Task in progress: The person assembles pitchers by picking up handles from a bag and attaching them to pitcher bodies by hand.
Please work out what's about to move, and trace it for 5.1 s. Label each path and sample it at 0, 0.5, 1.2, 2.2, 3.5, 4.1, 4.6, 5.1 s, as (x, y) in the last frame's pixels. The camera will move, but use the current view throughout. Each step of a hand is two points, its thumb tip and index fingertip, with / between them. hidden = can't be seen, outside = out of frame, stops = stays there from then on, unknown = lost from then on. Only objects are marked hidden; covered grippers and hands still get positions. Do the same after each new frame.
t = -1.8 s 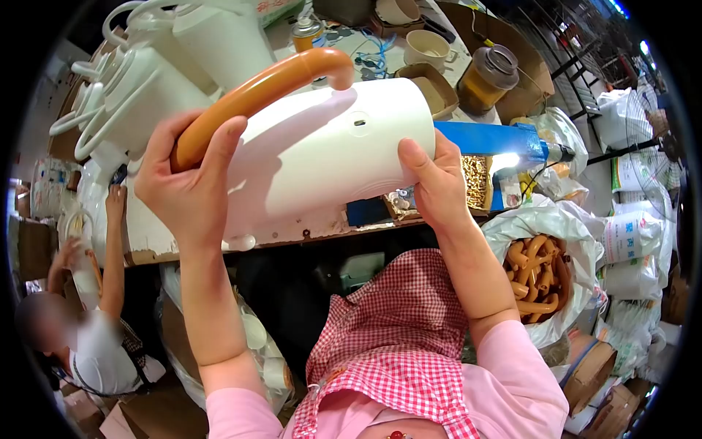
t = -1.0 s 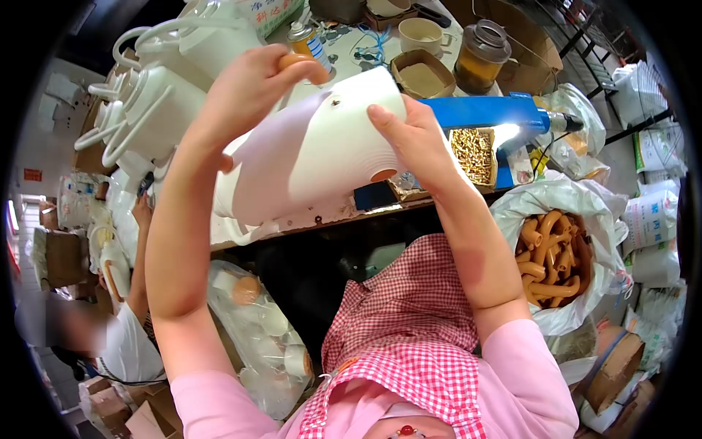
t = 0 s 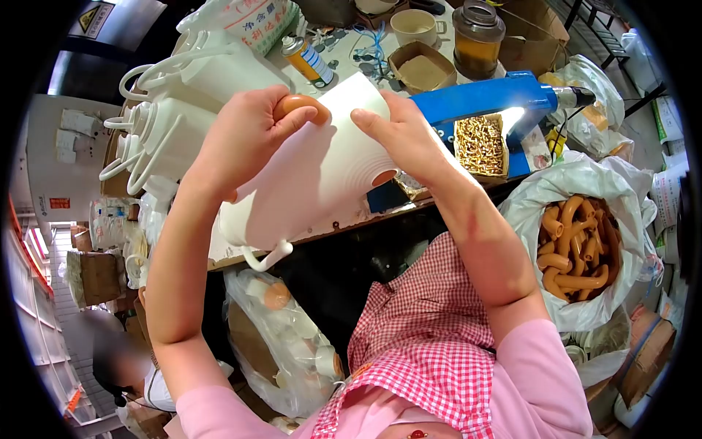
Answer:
white pitcher body: (310, 165) (314, 161) (291, 153) (438, 310) (367, 345) (350, 353) (160, 278) (151, 233)
orange curved handle: (291, 106) (293, 110) (228, 152) (403, 347) (367, 355) (363, 379) (151, 282) (157, 250)
white round base cap: hidden hidden hidden hidden (484, 256) (483, 288) (203, 281) hidden
left hand: (309, 109)/(295, 117) (308, 115)/(288, 118) (273, 119)/(277, 109) (415, 356)/(413, 342) (376, 360)/(369, 344) (377, 371)/(368, 358) (172, 281)/(169, 277) (163, 218)/(133, 209)
right hand: (354, 110)/(351, 101) (353, 111)/(354, 103) (443, 185)/(476, 164) (519, 348)/(526, 341) (463, 336)/(475, 284) (569, 171)/(499, 161) (453, 205)/(429, 226) (432, 235)/(421, 243)

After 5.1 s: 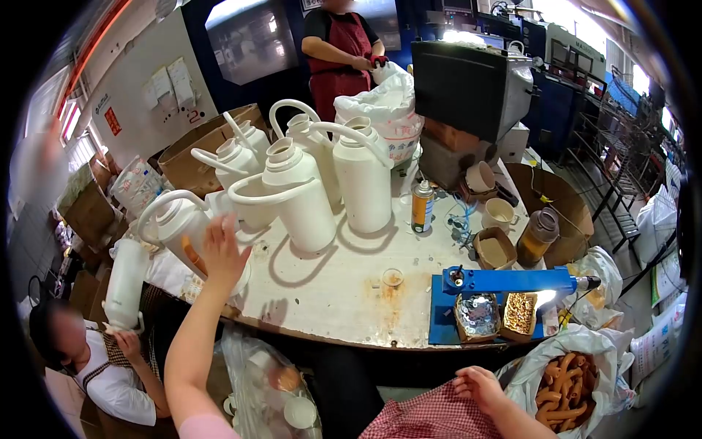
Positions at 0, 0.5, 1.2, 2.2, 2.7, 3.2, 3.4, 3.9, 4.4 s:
white pitcher body: (299, 200) (336, 325) (399, 410) (405, 406) stops
left hand: (249, 247)/(235, 216) (253, 288)/(249, 267) (351, 386)/(353, 372) (354, 385)/(352, 370) (356, 383)/(353, 368) (361, 379)/(356, 365) (360, 379)/(356, 365) (362, 380)/(359, 365) (357, 377)/(359, 365)
right hand: (471, 368)/(460, 373) (420, 363)/(404, 358) (518, 321)/(518, 318) (463, 262)/(460, 260) (476, 318)/(475, 314) (471, 314)/(473, 311) (479, 315)/(480, 312) (480, 271)/(481, 264) (469, 265)/(468, 265)

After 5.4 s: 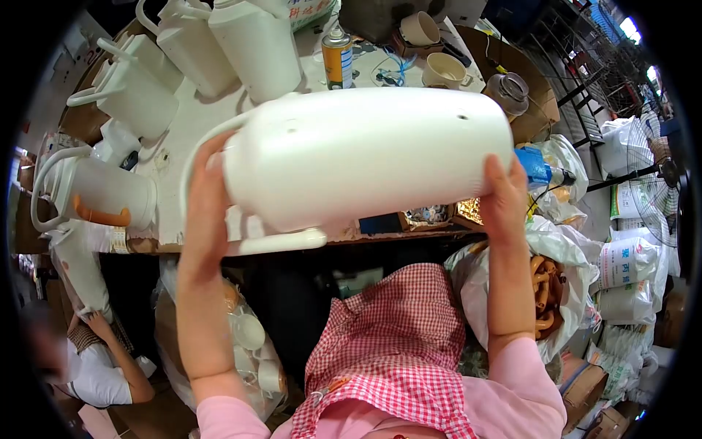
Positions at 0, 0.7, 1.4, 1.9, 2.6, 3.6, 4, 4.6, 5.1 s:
white pitcher body: (367, 156) (430, 153) (458, 169) (455, 166) (460, 169) (400, 179) (406, 178) (412, 181) (439, 156)
orange curved handle: hidden hidden hidden hidden (568, 280) (436, 146) (399, 115) (395, 115) (464, 96)
left hand: (219, 151)/(238, 133) (310, 131)/(322, 119) (407, 139)/(398, 107) (405, 136)/(392, 108) (399, 146)/(395, 109) (401, 154)/(374, 117) (403, 153)/(374, 113) (400, 154)/(376, 112) (456, 115)/(435, 87)
right hand: (492, 153)/(479, 135) (525, 167)/(516, 151) (541, 287)/(544, 284) (554, 283)/(561, 279) (561, 291)/(562, 271) (376, 116)/(399, 110) (381, 129)/(397, 105) (375, 131)/(394, 106) (529, 138)/(535, 132)

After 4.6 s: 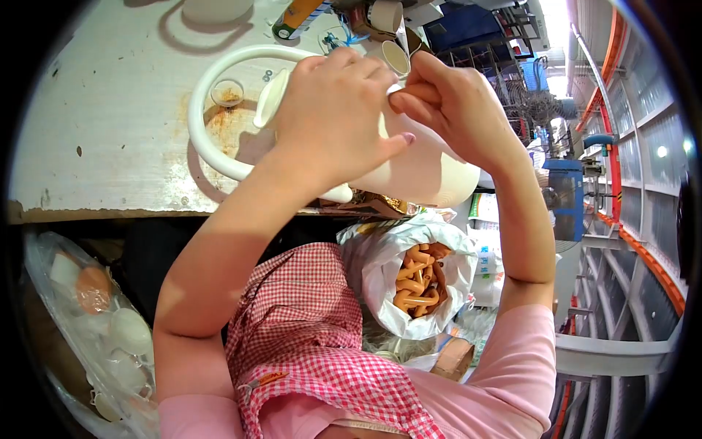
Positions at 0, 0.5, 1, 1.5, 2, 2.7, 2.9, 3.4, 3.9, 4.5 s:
white pitcher body: (406, 165) (410, 144) (380, 133) (193, 231) (201, 231) (196, 229) (198, 227) (196, 223) (201, 225) (312, 134)
orange curved handle: (422, 97) (477, 111) (429, 15) (96, 138) (99, 161) (90, 149) (93, 140) (93, 144) (106, 151) (222, 10)
left hand: (394, 133)/(388, 81) (469, 124)/(457, 90) (427, 14)/outside (55, 210)/(49, 191) (71, 239)/(53, 215) (60, 239)/(46, 212) (58, 236)/(45, 209) (59, 228)/(46, 206) (71, 236)/(53, 214) (153, 50)/(128, 24)
right hand: (393, 102)/(421, 88) (472, 152)/(473, 147) (442, 199)/(437, 197) (389, 172)/(389, 169) (394, 108)/(391, 96) (397, 149)/(398, 134) (356, 176)/(355, 169) (363, 177)/(362, 169) (406, 113)/(418, 109) (391, 161)/(355, 137)

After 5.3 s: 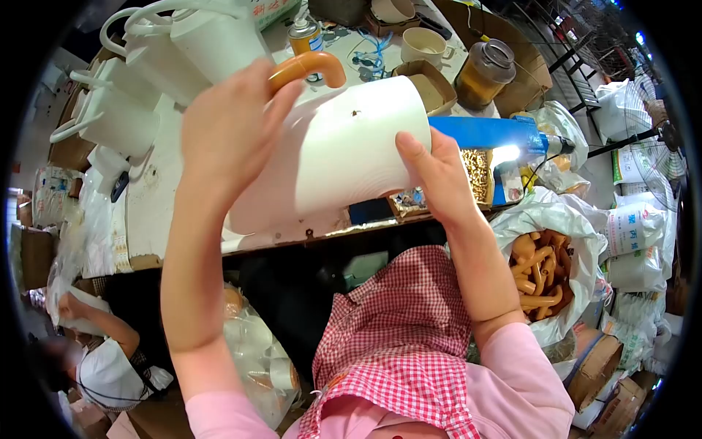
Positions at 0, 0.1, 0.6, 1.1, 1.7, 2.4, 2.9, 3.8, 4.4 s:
white pitcher body: (329, 154) (324, 158) (305, 162) (294, 162) (297, 163) (218, 209) (346, 261) (406, 310) (402, 324)
orange curved handle: (296, 68) (325, 70) (332, 93) (337, 95) (339, 98) (188, 246) (385, 347) (382, 369) (373, 376)
left hand: (286, 83)/(261, 84) (326, 73)/(295, 70) (354, 96)/(329, 102) (353, 101)/(324, 102) (356, 107)/(323, 105) (244, 203)/(233, 184) (417, 326)/(402, 313) (378, 374)/(373, 352) (366, 381)/(361, 360)
right hand: (402, 130)/(383, 128) (406, 126)/(386, 126) (401, 126)/(381, 120) (403, 124)/(383, 120) (402, 125)/(383, 121) (488, 325)/(504, 322) (447, 362)/(457, 364) (494, 347)/(513, 289) (500, 325)/(477, 293)

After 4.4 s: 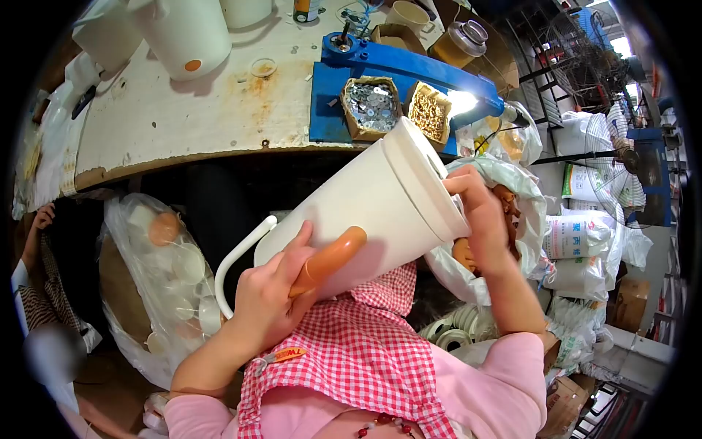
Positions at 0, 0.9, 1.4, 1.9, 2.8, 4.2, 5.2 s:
white pitcher body: (356, 219) (187, 201) (66, 112) (68, 118) stops
orange curved handle: (327, 261) (131, 216) (60, 117) (69, 125) stops
white round base cap: (430, 181) (290, 163) (108, 132) (114, 130) stops
white pitcher body: (184, 33) (184, 33) (184, 33) (178, 27) (280, 242) (295, 227) (291, 230)
left hand: (313, 287)/(312, 249) (108, 223)/(108, 186) (88, 129)/(88, 119) unknown
right hand: (466, 205)/(437, 187) (471, 115)/(426, 124) (395, 160)/(372, 174) (290, 160)/(279, 151) (435, 167)/(429, 166) (355, 17)/(347, 18) (361, 100)/(358, 97)

